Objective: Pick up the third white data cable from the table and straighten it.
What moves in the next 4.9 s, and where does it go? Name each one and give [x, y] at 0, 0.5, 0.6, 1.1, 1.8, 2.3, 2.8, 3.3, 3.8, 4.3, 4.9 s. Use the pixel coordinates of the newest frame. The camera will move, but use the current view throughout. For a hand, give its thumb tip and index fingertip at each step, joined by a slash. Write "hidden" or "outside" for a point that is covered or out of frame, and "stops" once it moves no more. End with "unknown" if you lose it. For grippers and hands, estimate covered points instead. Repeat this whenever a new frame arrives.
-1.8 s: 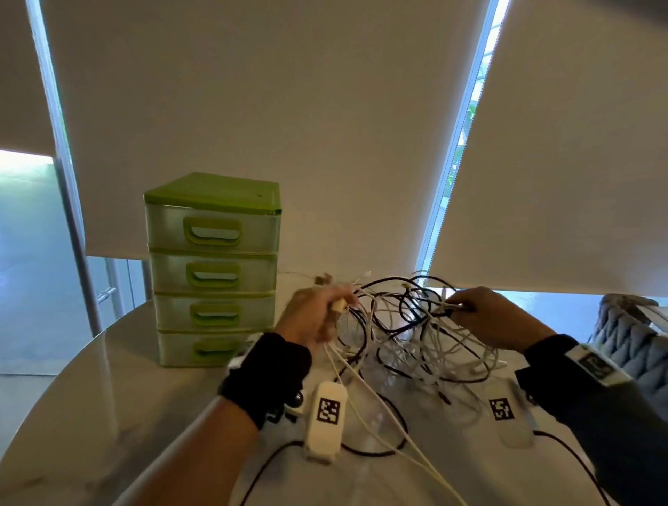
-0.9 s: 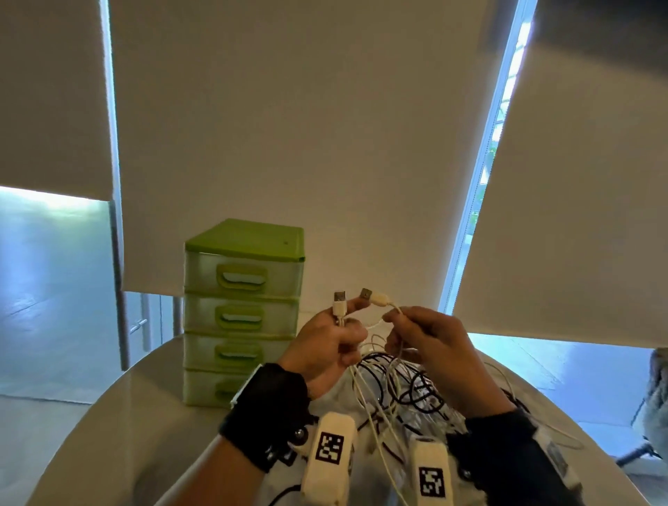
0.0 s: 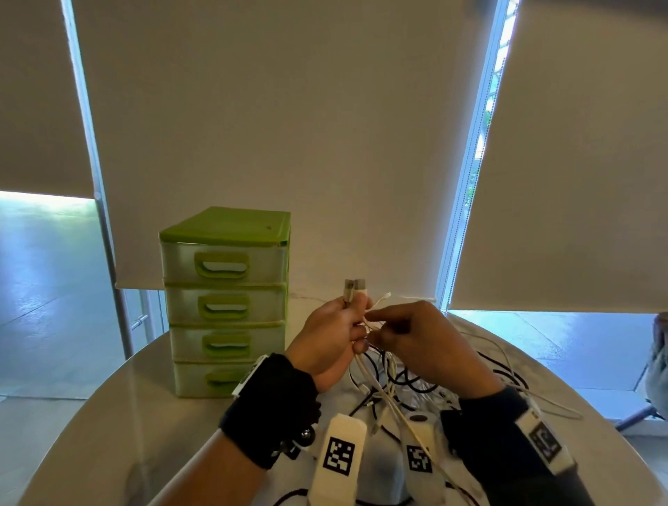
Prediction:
bunch of white USB cables: [365, 367] [371, 367] [365, 366] [326, 350] [336, 353] [346, 399] [345, 384] [347, 383] [363, 410] [356, 358] [363, 375]
tangle of black and white cables: [409, 384] [409, 384] [409, 384] [409, 384] [387, 378] [404, 369] [408, 369] [399, 396] [407, 402] [400, 372] [417, 378]
white data cable: [371, 328] [386, 357] [390, 365] [378, 348] [388, 257] [455, 330] [510, 304] [570, 295] [561, 292] [491, 261] [555, 275]
left hand: [363, 293]/[374, 306] [386, 294]/[407, 313] [387, 286]/[392, 306] [349, 279]/[355, 257] [344, 257]/[375, 271] [404, 362]/[407, 302] [379, 322]/[384, 304] [386, 311]/[382, 293] [404, 340]/[400, 356] [360, 271]/[369, 277] [403, 304]/[404, 287]
right hand: [367, 328]/[358, 309] [386, 290]/[368, 275] [385, 290]/[369, 265] [408, 335]/[403, 341] [378, 355]/[378, 359] [399, 301]/[388, 308] [464, 254]/[457, 255] [521, 238]/[511, 236] [514, 236]/[498, 228] [380, 334]/[388, 283] [403, 302]/[400, 324]

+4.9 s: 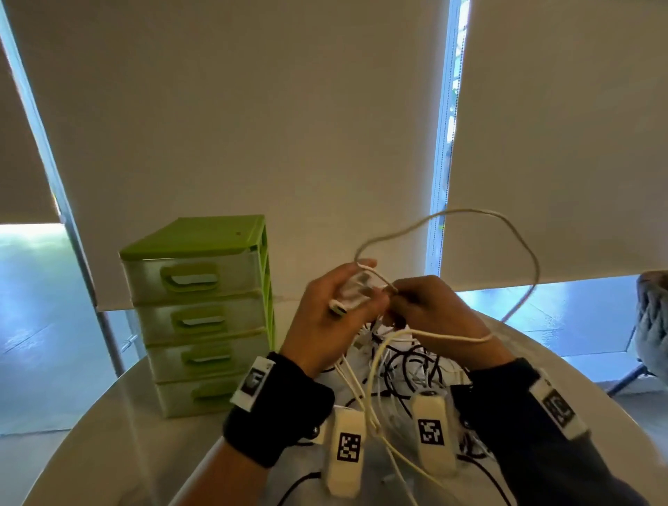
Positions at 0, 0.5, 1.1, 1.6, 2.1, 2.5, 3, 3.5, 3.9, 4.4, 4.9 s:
bunch of white USB cables: [347, 373] [338, 379] [344, 366] [515, 482] outside outside outside outside outside outside outside
tangle of black and white cables: [402, 370] [398, 349] [384, 375] stops
white data cable: [527, 250] [496, 298] [466, 384] outside hidden hidden hidden hidden hidden hidden hidden
left hand: [381, 297]/[380, 279] [367, 306]/[363, 303] [367, 277]/[371, 266] [532, 314]/[502, 367] outside outside outside outside outside outside outside
right hand: [382, 295]/[381, 317] [417, 246]/[399, 253] [423, 247]/[405, 245] outside outside outside outside outside outside outside outside

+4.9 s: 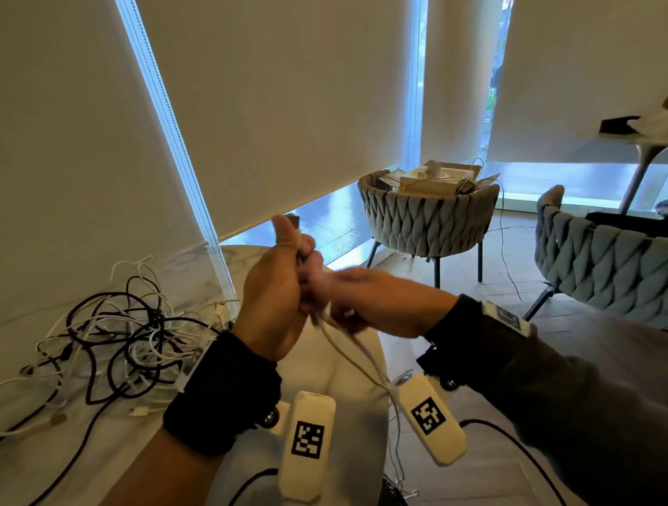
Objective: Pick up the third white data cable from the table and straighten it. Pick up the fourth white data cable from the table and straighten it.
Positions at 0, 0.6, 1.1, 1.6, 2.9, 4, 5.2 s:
bunch of white USB cables: [339, 339] [343, 273] [254, 365] [68, 461] outside [9, 359] outside
white data cable: hidden hidden hidden hidden outside outside [37, 310]
left hand: [281, 218]/[308, 259] [214, 201]/[262, 240] [164, 236]/[215, 287] outside outside outside outside
right hand: [300, 276]/[305, 314] [384, 284]/[401, 305] [204, 267]/[182, 232] [52, 359]/[33, 344] outside outside [139, 260]/[136, 271]

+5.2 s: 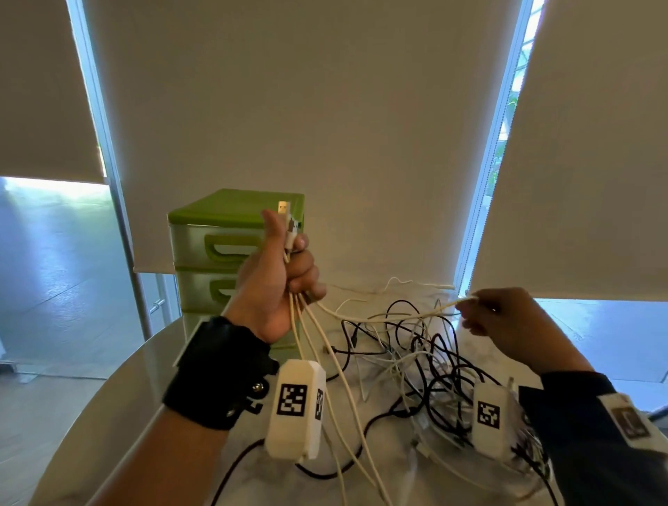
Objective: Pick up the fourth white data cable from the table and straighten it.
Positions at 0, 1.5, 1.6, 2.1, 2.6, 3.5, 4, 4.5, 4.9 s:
bunch of white USB cables: [305, 329] [335, 366] [344, 374] [332, 357] [294, 320] [311, 325] [334, 365] [328, 348] [386, 348]
tangle of black and white cables: [428, 370] [403, 378] [403, 378] [416, 371] [462, 302] [470, 414] stops
white data cable: [397, 318] [250, 226] [319, 366] [406, 338] [313, 309] [362, 252] [530, 158] [555, 404] hidden
left hand: [267, 204]/[299, 246] [395, 293]/[393, 290] [394, 298]/[399, 303] [365, 266]/[382, 277] [301, 212]/[319, 220] [320, 208]/[342, 198] [396, 300]/[404, 314] [362, 263]/[374, 277] [376, 234]/[388, 272]
right hand: [458, 305]/[454, 316] [378, 315]/[380, 330] [379, 322]/[371, 328] [438, 389]/[414, 350] [542, 271]/[519, 255] [366, 342]/[369, 357] [419, 215]/[410, 237] [502, 335]/[488, 346] [354, 352]/[356, 373]

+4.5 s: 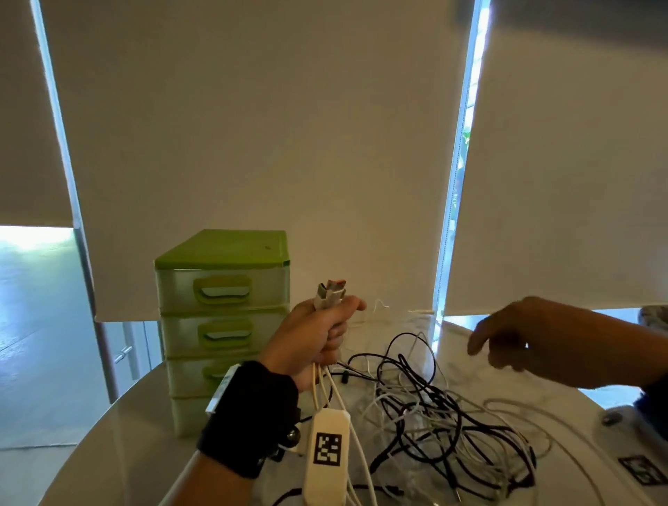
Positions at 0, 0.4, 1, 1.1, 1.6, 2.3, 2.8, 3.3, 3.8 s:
bunch of white USB cables: [326, 384] [386, 379] [490, 395] [528, 423] [645, 432] [656, 456] outside outside outside
left hand: [353, 297]/[365, 309] [368, 270]/[382, 305] [375, 265]/[391, 306] [405, 275]/[419, 315] [500, 320]/[505, 312] [531, 309]/[557, 338] [542, 315]/[573, 354] outside/[659, 467] outside
right hand: [487, 356]/[477, 368] [356, 387]/[357, 408] [613, 441]/[642, 476] [656, 481]/outside outside outside outside outside [636, 399]/[595, 415]

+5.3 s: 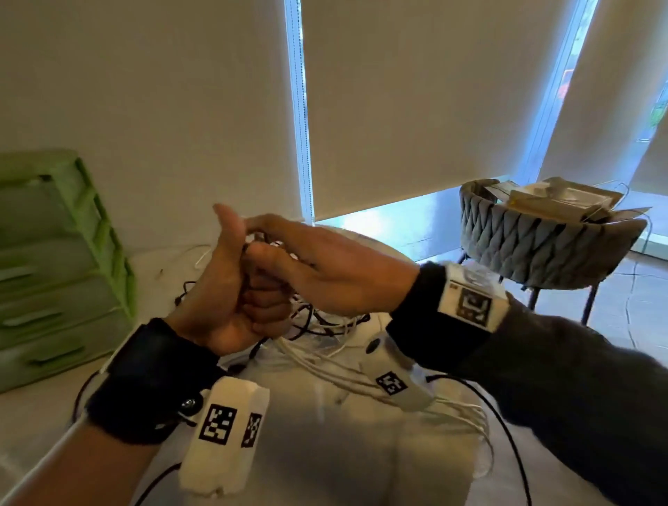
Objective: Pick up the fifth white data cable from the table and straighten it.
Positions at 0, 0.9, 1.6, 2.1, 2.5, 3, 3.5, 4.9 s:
bunch of white USB cables: [308, 360] [126, 401] [126, 394] [133, 412] [130, 411] [136, 411] [178, 303] [94, 252]
tangle of black and white cables: [303, 318] [256, 305] [253, 275] [228, 286] stops
white data cable: hidden [287, 353] [287, 353] [287, 353] [287, 353] [295, 359] [194, 219] [172, 234]
left hand: [218, 204]/[252, 280] [76, 293]/[47, 335] [87, 289]/[49, 333] [130, 300]/[140, 320] [127, 301]/[132, 323] [134, 300]/[134, 323] [165, 209]/[181, 205] outside/[3, 114]
right hand: [256, 247]/[246, 243] [322, 348]/[274, 312] [275, 256]/[271, 255] [239, 289]/[232, 289] [257, 351]/[254, 343] [295, 355]/[288, 363] [167, 205]/[164, 190] [251, 274]/[248, 278]

